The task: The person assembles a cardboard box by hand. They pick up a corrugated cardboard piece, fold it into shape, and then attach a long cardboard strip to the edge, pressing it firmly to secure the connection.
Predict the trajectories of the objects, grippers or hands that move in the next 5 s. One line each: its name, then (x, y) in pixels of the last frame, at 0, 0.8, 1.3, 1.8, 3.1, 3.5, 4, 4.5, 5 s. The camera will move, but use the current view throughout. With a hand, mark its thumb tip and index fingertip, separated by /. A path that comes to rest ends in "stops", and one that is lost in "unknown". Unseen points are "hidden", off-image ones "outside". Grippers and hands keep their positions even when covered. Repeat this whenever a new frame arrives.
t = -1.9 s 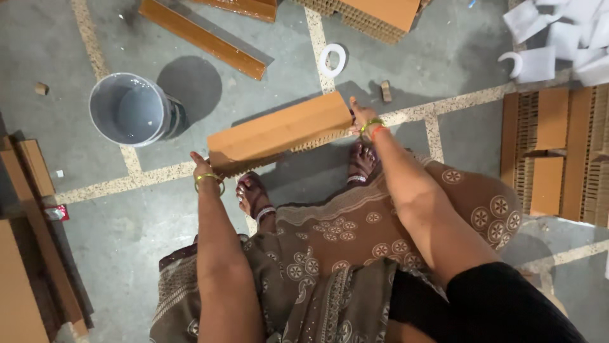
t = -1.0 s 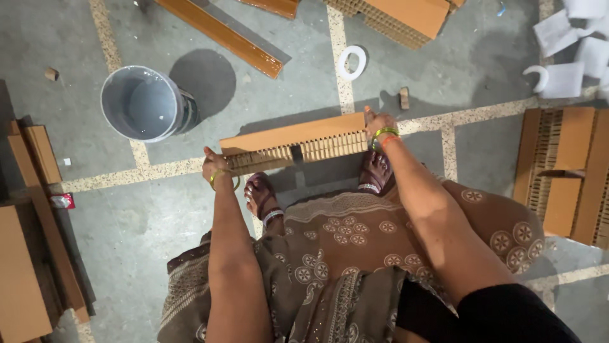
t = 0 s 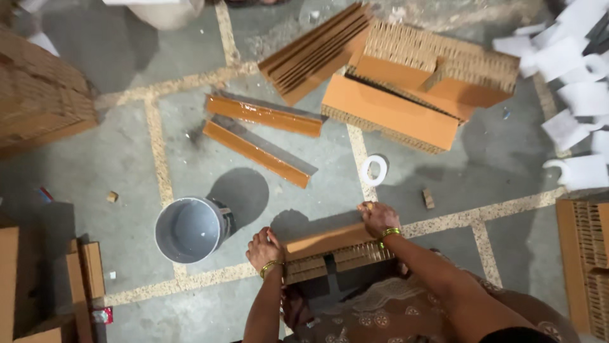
left hand: (269, 231)/(267, 228) (327, 219)/(322, 210) (257, 227)/(249, 225) (249, 240)/(250, 238) (250, 239)/(254, 239) stops
right hand: (360, 206)/(364, 205) (330, 217)/(331, 208) (361, 204)/(365, 199) (368, 205)/(371, 202) stops

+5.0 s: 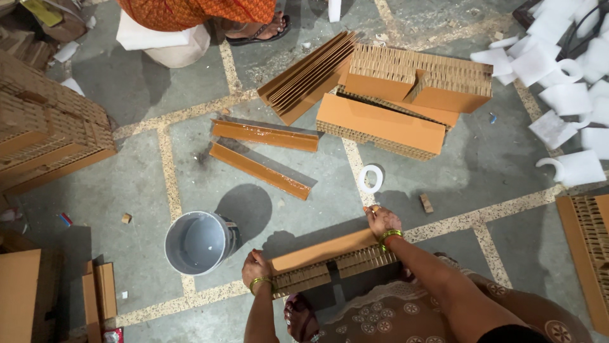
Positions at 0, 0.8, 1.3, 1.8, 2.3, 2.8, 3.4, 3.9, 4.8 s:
honeycomb cardboard block with edge strip: (327, 258) (328, 259) (328, 258) (329, 258) (334, 263) (335, 262) (335, 264) (335, 264) (340, 261)
right hand: (366, 209)/(371, 210) (366, 210)/(371, 211) (366, 210)/(371, 211) (367, 210)/(372, 211) (373, 212)/(376, 214) (375, 212)/(380, 213) (377, 213)/(383, 214) (374, 217)/(380, 215) (294, 253)/(294, 236)

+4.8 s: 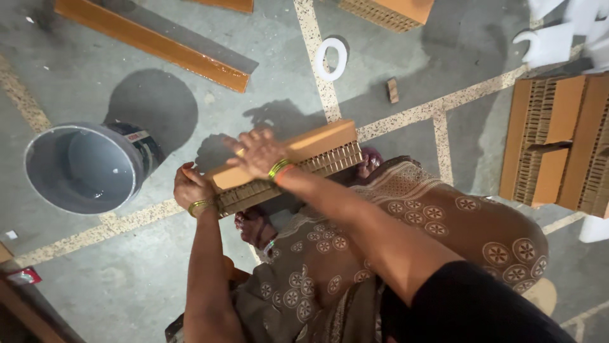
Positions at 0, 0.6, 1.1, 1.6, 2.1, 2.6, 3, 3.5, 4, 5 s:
honeycomb cardboard block with edge strip: (285, 166) (278, 170) (282, 169) (277, 170) (280, 170) (280, 166) (282, 167) (282, 166) (277, 158) (273, 159)
left hand: (185, 166)/(193, 165) (182, 168)/(191, 166) (199, 165)/(191, 153) (318, 125)/(304, 106) (230, 143)/(213, 133) (185, 158)/(188, 160) (189, 158)/(196, 164) (190, 158)/(197, 163) (186, 154)/(191, 158) (182, 151)/(187, 153)
right hand: (228, 164)/(225, 140) (306, 120)/(310, 96) (328, 110)/(333, 89) (328, 114)/(328, 94) (328, 113)/(329, 95) (339, 105)/(341, 93) (336, 107)/(339, 97) (339, 107)/(340, 100) (329, 97)/(331, 92) (329, 99)/(332, 94)

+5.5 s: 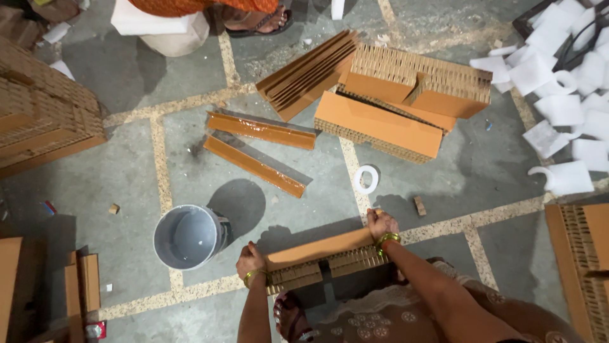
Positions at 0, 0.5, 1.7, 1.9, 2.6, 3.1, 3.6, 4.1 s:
left hand: (251, 243)/(253, 247) (252, 243)/(252, 246) (249, 252)/(251, 255) (250, 252)/(252, 254) (303, 238)/(296, 227) (260, 242)/(247, 239) (251, 246)/(249, 249) (253, 250)/(251, 259)
right hand: (369, 211)/(372, 213) (368, 210)/(372, 213) (370, 221)/(371, 222) (372, 220)/(372, 218) (312, 239)/(309, 223) (365, 218)/(372, 203) (370, 216)/(378, 209) (372, 216)/(385, 219)

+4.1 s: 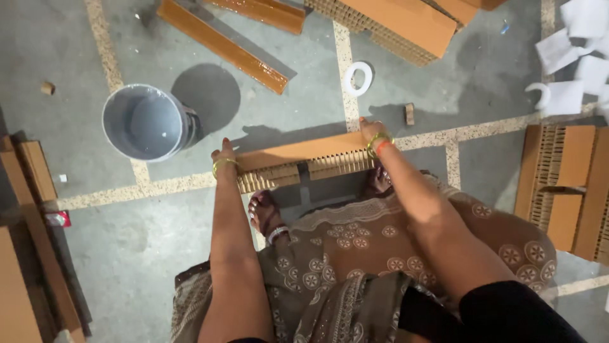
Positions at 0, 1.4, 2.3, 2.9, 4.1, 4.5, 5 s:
honeycomb cardboard block with edge strip: (303, 158) (294, 146) (297, 163) stops
long glued cardboard angle strip: (223, 46) (223, 46) (244, 54) (261, 139) (273, 138) (291, 163) (300, 169)
left hand: (227, 141)/(225, 151) (226, 135)/(223, 141) (235, 118)/(232, 116) (289, 180)/(288, 125) (350, 191)/(337, 177) (342, 217)/(342, 179) (359, 213)/(344, 191)
right hand: (359, 117)/(371, 123) (321, 110)/(335, 78) (288, 100)/(291, 76) (359, 201)/(346, 148) (351, 180)/(352, 171) (363, 213)/(365, 170) (354, 214)/(356, 187)

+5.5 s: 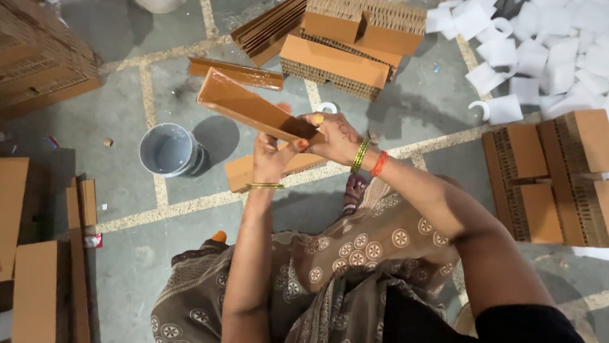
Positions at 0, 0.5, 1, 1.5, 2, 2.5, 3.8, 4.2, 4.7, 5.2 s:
long glued cardboard angle strip: (271, 118) (275, 133) (288, 129) (301, 158) (292, 140) (292, 153) (257, 134) (257, 126) (227, 128) (209, 113)
left hand: (303, 144)/(283, 112) (298, 141)/(285, 126) (283, 135)/(265, 106) (291, 134)/(272, 123) (297, 145)/(286, 119) (289, 138)/(278, 128) (245, 137)/(239, 111) (295, 142)/(285, 125) (251, 137)/(244, 127) (289, 141)/(283, 132)
right hand: (302, 154)/(298, 124) (301, 153)/(299, 137) (302, 157)/(302, 126) (300, 149)/(296, 135) (299, 154)/(299, 127) (300, 155)/(292, 133) (303, 168)/(290, 132) (303, 155)/(303, 131) (312, 168)/(302, 132) (302, 154)/(304, 138)

